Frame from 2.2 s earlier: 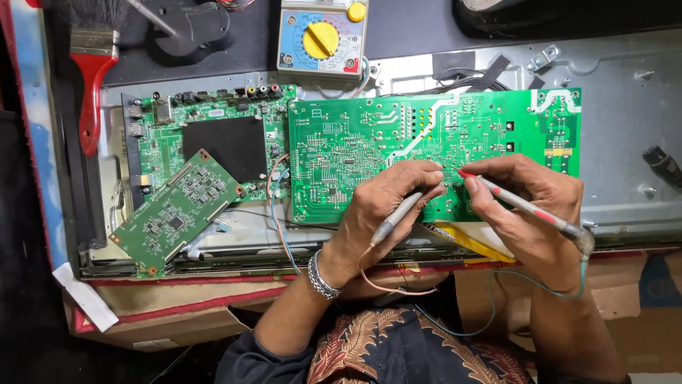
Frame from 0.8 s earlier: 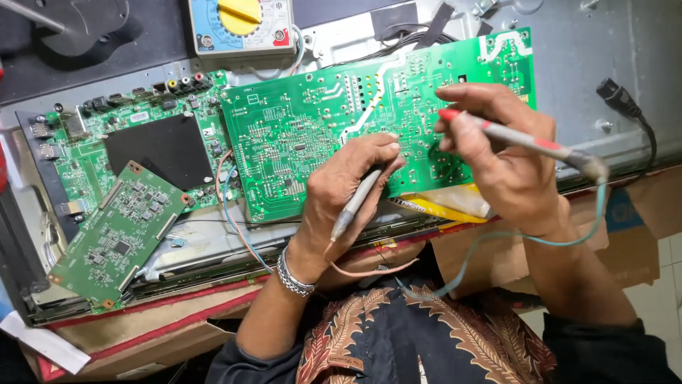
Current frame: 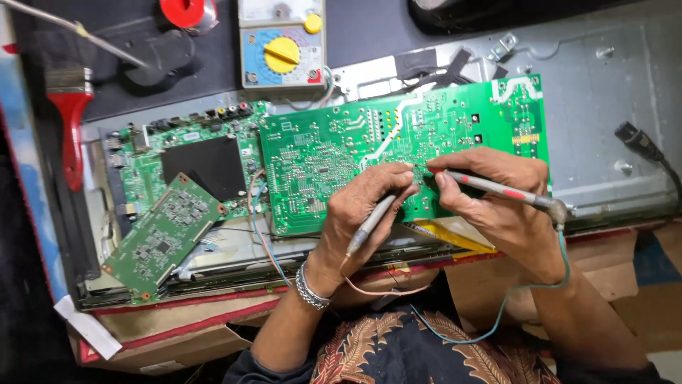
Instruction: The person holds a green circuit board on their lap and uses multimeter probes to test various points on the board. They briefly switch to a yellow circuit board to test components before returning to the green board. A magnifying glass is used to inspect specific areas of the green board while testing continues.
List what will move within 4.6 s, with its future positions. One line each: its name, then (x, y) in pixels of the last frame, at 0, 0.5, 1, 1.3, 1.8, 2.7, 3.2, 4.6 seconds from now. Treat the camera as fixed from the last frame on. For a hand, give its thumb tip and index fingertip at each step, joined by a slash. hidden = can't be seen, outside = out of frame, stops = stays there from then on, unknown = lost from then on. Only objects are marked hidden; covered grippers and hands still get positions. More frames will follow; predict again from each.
red-tipped multimeter probe: (494, 189) (497, 186) (498, 188) (501, 184) (521, 167) (515, 167) stops
gray black-tipped multimeter probe: (373, 220) (374, 217) (376, 219) (373, 221) (371, 221) (373, 222) (361, 210) (382, 221)
right hand: (435, 174)/(432, 168) (440, 170)/(433, 164) (438, 173)/(432, 167) (442, 172)/(437, 165) (453, 154)/(448, 152) (448, 157)/(445, 158) stops

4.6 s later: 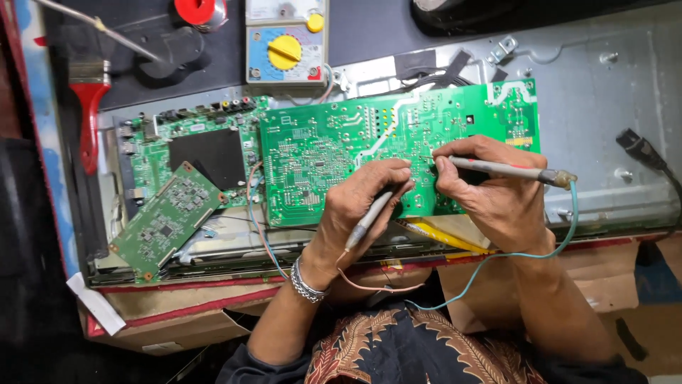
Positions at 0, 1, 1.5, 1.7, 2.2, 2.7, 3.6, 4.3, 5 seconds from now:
gray black-tipped multimeter probe: (371, 215) (368, 217) (354, 204) (361, 191) (354, 178) (368, 177) stops
left hand: (408, 188)/(408, 176) (406, 188)/(405, 180) (401, 181)/(396, 171) (408, 177)/(400, 164) (405, 170)/(398, 158) (415, 171)/(409, 162) (410, 167)/(413, 163) stops
right hand: (437, 158)/(437, 156) (437, 158)/(436, 157) (438, 159)/(437, 159) (439, 162)/(438, 160) (430, 166)/(431, 163) stops

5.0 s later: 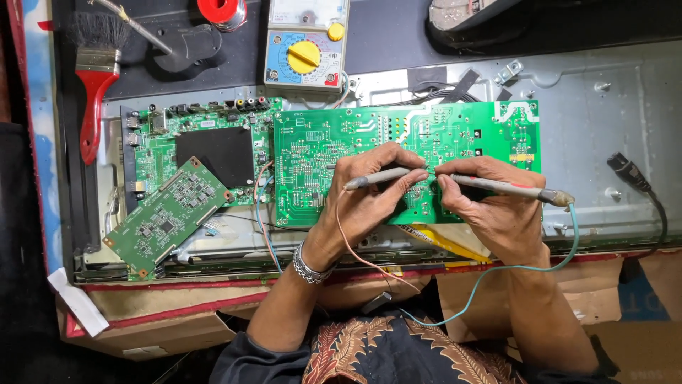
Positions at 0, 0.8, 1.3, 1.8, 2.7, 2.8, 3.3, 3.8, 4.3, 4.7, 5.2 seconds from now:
red-tipped multimeter probe: (501, 187) (535, 185) (591, 214) (560, 220) (513, 230) (518, 231) (538, 231) (522, 234) (518, 232) (508, 233) (485, 223)
gray black-tipped multimeter probe: (382, 176) (348, 177) (351, 181) (350, 181) (368, 172) (369, 162) (374, 167) (376, 161) (355, 163) (365, 165) (366, 166)
left hand: (420, 169)/(425, 166) (396, 159)/(391, 153) (396, 159)/(392, 155) (397, 162)/(391, 156) (415, 163)/(407, 154) (418, 160)/(411, 153) (423, 163)/(417, 157) (424, 161)/(417, 158) (403, 161)/(398, 152) (413, 171)/(403, 163) (412, 171)/(403, 165)
right hand: (439, 175)/(439, 171) (474, 158)/(471, 151) (564, 177)/(565, 164) outside (478, 188)/(491, 174) (492, 190)/(506, 177) (516, 194)/(531, 180) (500, 196)/(503, 183) (491, 197)/(505, 182) (483, 195)/(481, 184) (442, 189)/(445, 182)

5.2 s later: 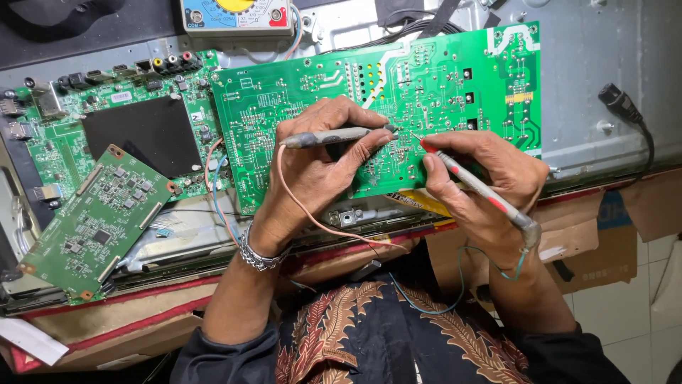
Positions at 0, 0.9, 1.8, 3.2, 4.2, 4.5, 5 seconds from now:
large green circuit board: (384, 113) (384, 113) (384, 113) (389, 140) (361, 168) (364, 179) (355, 168)
red-tipped multimeter probe: (480, 187) (478, 183) (480, 174) (585, 141) (539, 169) (549, 181) (555, 174)
gray black-tipped multimeter probe: (336, 135) (338, 138) (335, 137) (228, 190) (197, 224) (198, 237) (165, 205)
left hand: (392, 136)/(380, 129) (389, 134)/(385, 125) (388, 131)/(385, 124) (230, 143)/(196, 107) (224, 180)/(203, 178) (231, 193)/(215, 193) (205, 163)/(195, 165)
right hand: (429, 152)/(431, 143) (423, 151)/(428, 144) (422, 146)/(428, 137) (538, 101)/(563, 75) (483, 147)/(504, 133) (489, 159)/(514, 144) (512, 138)/(509, 120)

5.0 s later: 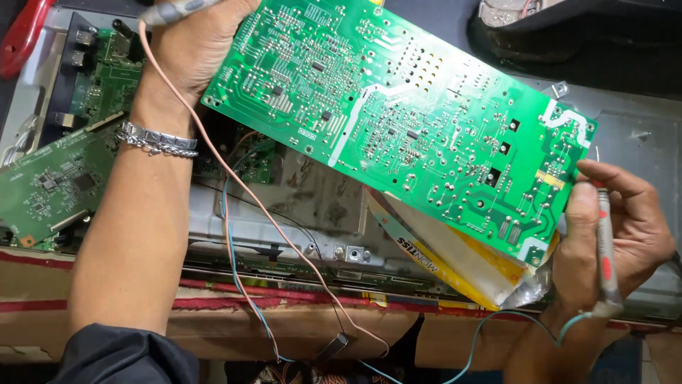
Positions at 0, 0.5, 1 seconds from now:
large green circuit board: (405, 115) (415, 90) (401, 123)
red-tipped multimeter probe: (605, 245) (563, 239) (572, 248)
gray black-tipped multimeter probe: (186, 6) outside (182, 60)
left hand: (261, 2)/outside outside (274, 35)/(274, 46)
right hand: (578, 183)/(583, 165) (546, 182)/(590, 148) (550, 191)/(549, 182)

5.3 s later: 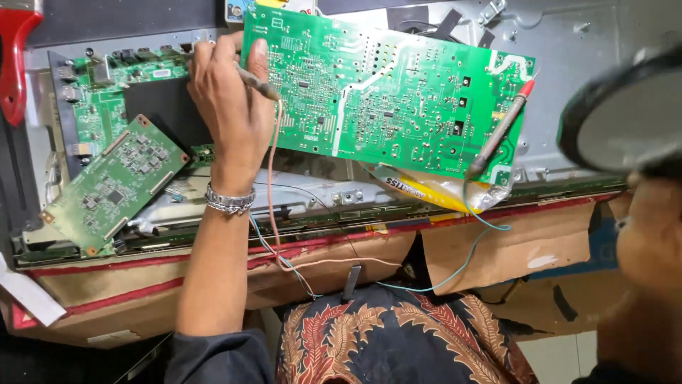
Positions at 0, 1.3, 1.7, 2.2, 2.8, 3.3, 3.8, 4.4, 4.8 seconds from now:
large green circuit board: (384, 96) (400, 96) (401, 94) (400, 87) (414, 47) (427, 23) (426, 23) (415, 50) (406, 62)
gray black-tipped multimeter probe: (254, 81) (252, 109) (255, 109) (263, 102) (270, 46) (279, 16) (279, 18) (271, 62) (265, 79)
black magnifying glass: (631, 115) (455, 185) (458, 185) (457, 180) (482, 165) (506, 158) (508, 155) (498, 163) (492, 170)
left hand: (257, 43)/(253, 46) (263, 48)/(245, 33) (263, 50)/(248, 36) (267, 41)/(256, 34) outside/(251, 31) outside outside outside/(259, 11) (276, 11)/(255, 8)
right hand: (633, 187)/(642, 142) (475, 222)/(491, 210) (475, 225)/(488, 200) (472, 218)/(487, 195) (483, 203)/(509, 175) (498, 200)/(516, 175) (499, 195)/(515, 174) (500, 200)/(504, 181) (501, 199)/(502, 182)

